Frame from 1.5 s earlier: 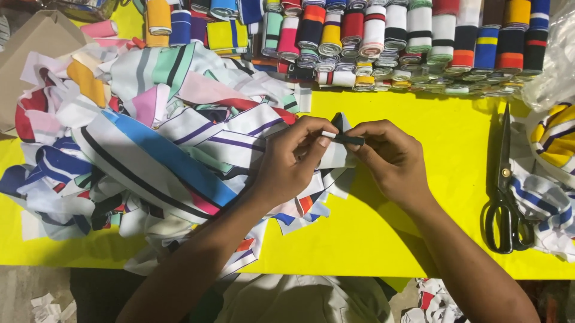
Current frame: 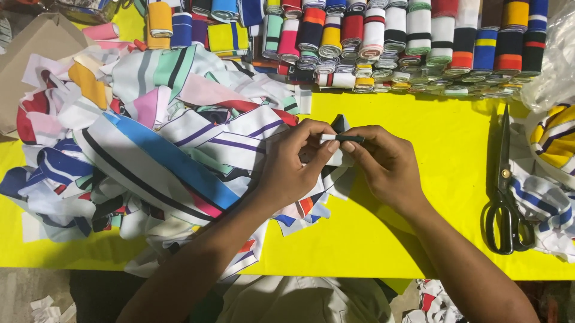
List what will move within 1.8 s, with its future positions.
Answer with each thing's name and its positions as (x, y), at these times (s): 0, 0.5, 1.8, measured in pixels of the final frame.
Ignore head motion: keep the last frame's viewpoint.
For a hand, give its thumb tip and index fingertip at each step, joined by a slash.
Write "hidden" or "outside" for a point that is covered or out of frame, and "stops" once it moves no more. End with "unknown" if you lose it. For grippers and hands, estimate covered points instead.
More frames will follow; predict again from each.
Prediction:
right hand: (350, 147)/(343, 135) (352, 148)/(347, 132) (339, 154)/(342, 132)

